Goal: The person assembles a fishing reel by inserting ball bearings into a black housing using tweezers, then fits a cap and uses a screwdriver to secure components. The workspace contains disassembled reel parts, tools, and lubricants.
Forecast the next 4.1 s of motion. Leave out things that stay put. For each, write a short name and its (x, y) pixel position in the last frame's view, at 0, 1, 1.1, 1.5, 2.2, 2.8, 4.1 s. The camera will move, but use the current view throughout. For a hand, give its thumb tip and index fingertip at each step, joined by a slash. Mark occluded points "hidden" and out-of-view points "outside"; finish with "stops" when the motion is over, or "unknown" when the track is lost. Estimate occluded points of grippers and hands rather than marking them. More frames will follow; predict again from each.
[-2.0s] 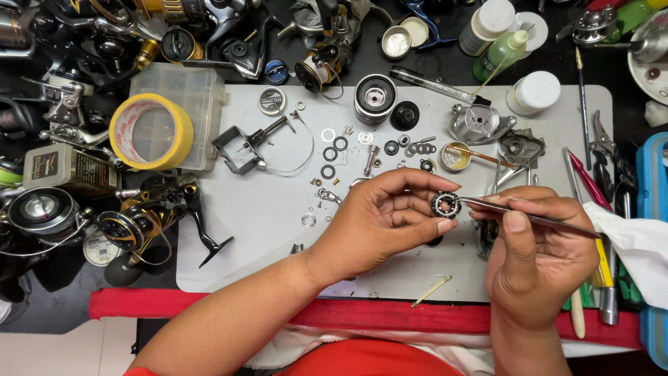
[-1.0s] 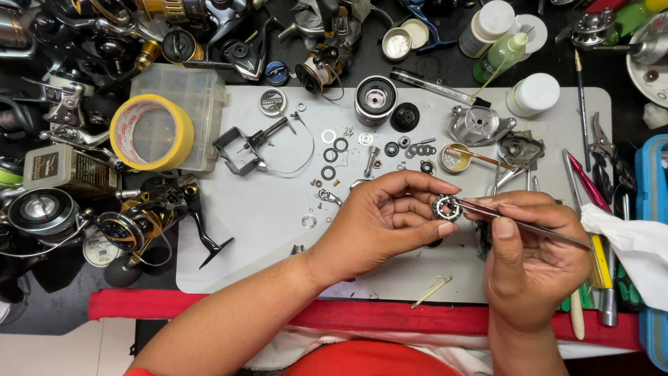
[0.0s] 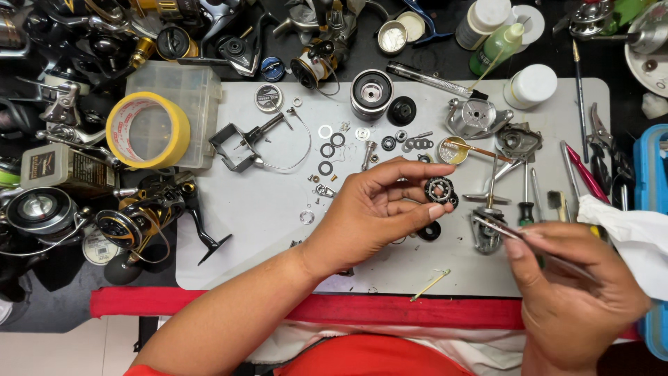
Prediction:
metal tweezers: (534, 248) (497, 267) (493, 269) (475, 278) stops
round bearing housing with steel rollers: (439, 190) (410, 149) (408, 148) (406, 148) (410, 158) (413, 163) (417, 167)
black round cap: (429, 231) (425, 233) (426, 234) (441, 236) (487, 152) (476, 159) (488, 153)
left hand: (442, 214)/(451, 171) (388, 153)/(413, 121) (386, 151)/(411, 117) (385, 148)/(410, 120) (391, 158)/(414, 129) (396, 163)/(419, 142) (398, 167)/(424, 144)
right hand: (510, 230)/(534, 233) (423, 243)/(430, 226) (424, 242)/(432, 228) (455, 239)/(454, 216) (509, 156)/(486, 129) (502, 170)/(470, 135) (515, 152)/(485, 133)

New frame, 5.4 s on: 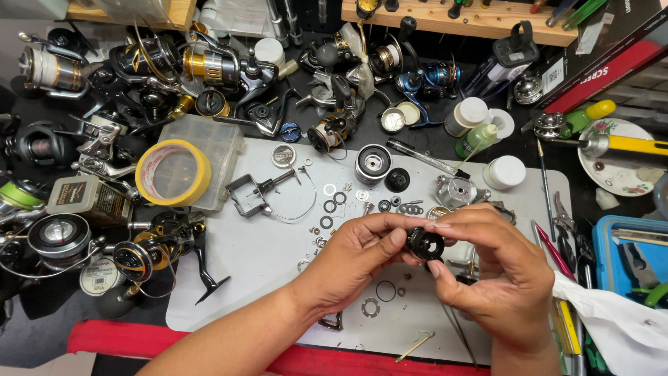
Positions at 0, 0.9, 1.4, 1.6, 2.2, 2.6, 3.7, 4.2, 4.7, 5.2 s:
black round cap: (428, 244) (422, 244) (423, 244) (423, 247) (420, 247) (422, 248) (415, 254) (414, 259) stops
left hand: (405, 237)/(426, 224) (407, 239)/(423, 224) (407, 237)/(409, 240) (407, 238)/(414, 244) (405, 243)/(418, 246) (407, 247)/(423, 244) (405, 246)/(424, 257) (410, 250)/(425, 259) (407, 250)/(420, 263) (407, 250)/(425, 259)
right hand: (428, 259)/(440, 226) (423, 253)/(430, 229) (414, 255)/(429, 226) (413, 259)/(434, 229) (409, 263)/(432, 233) (411, 261)/(433, 230) (403, 266)/(430, 236) (403, 268)/(431, 247) (397, 268)/(432, 249) (398, 266)/(428, 246)

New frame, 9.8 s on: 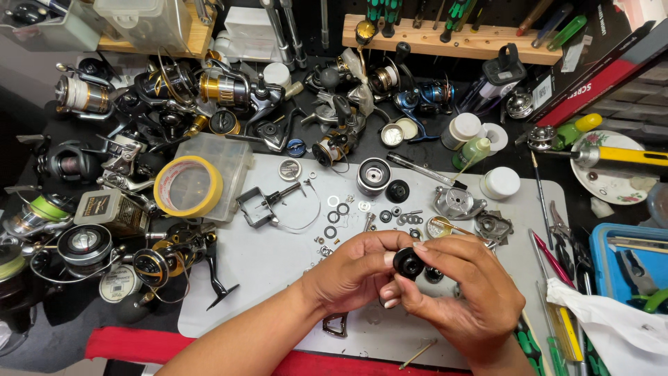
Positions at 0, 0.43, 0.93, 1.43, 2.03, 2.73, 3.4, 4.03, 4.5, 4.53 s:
black round cap: (408, 263) (406, 264) (412, 255) (413, 253) (411, 250) (410, 250) (409, 255) stops
right hand: (399, 273)/(420, 249) (397, 273)/(419, 251) (404, 267)/(426, 242) (405, 266)/(428, 239) (403, 264)/(427, 238) (397, 264)/(430, 236) (398, 268)/(427, 246) stops

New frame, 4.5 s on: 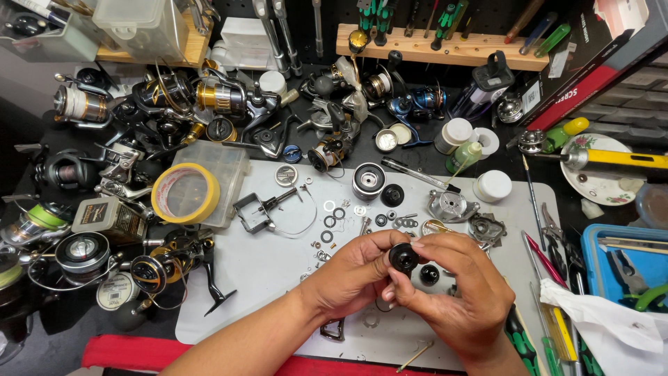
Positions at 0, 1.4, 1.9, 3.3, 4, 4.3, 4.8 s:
black round cap: (403, 258) (414, 249) (407, 241) (405, 243) (399, 248) (396, 241) (402, 246)
left hand: (395, 259)/(407, 260) (396, 257)/(397, 251) (396, 248)/(391, 244) (401, 254)/(394, 244) (401, 245)/(390, 241) (395, 240)/(384, 238) (404, 253)/(410, 230)
right hand: (391, 270)/(419, 247) (405, 262)/(430, 240) (415, 256)/(421, 232) (413, 255)/(417, 239) (413, 335)/(413, 326) (379, 334)/(383, 323) (406, 329)/(409, 322)

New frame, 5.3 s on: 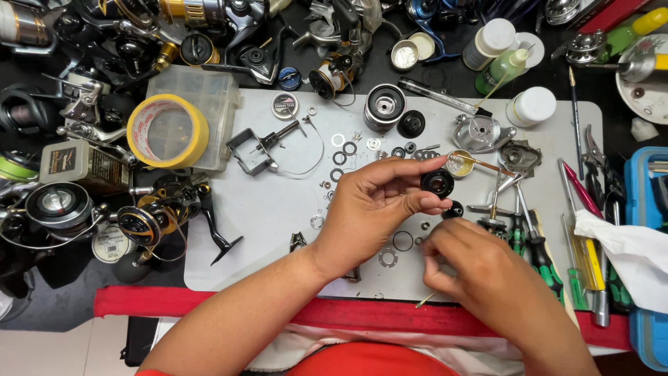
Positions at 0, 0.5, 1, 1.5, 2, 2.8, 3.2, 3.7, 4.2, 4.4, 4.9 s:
black round cap: (437, 184) (438, 189) (439, 192) (443, 191) (447, 192) (447, 190) (449, 194) (447, 193) (444, 190) (448, 195) (475, 248)
left hand: (434, 199)/(440, 164) (440, 210)/(435, 179) (441, 209)/(438, 184) (440, 213)/(436, 180) (442, 211)/(441, 179) (442, 208)/(440, 177) (442, 209)/(442, 182) (441, 208)/(446, 192) (442, 206)/(434, 193) (446, 207)/(440, 184) (478, 259)/(480, 244)
right hand: (430, 261)/(436, 260) (467, 189)/(475, 195) (468, 188)/(474, 197) (471, 195)/(476, 203) (477, 193)/(483, 200) (474, 194)/(482, 201) (473, 191)/(482, 197) (465, 189)/(470, 191) (464, 195)/(465, 194) (498, 209)/(498, 202) (547, 286)/(562, 269)

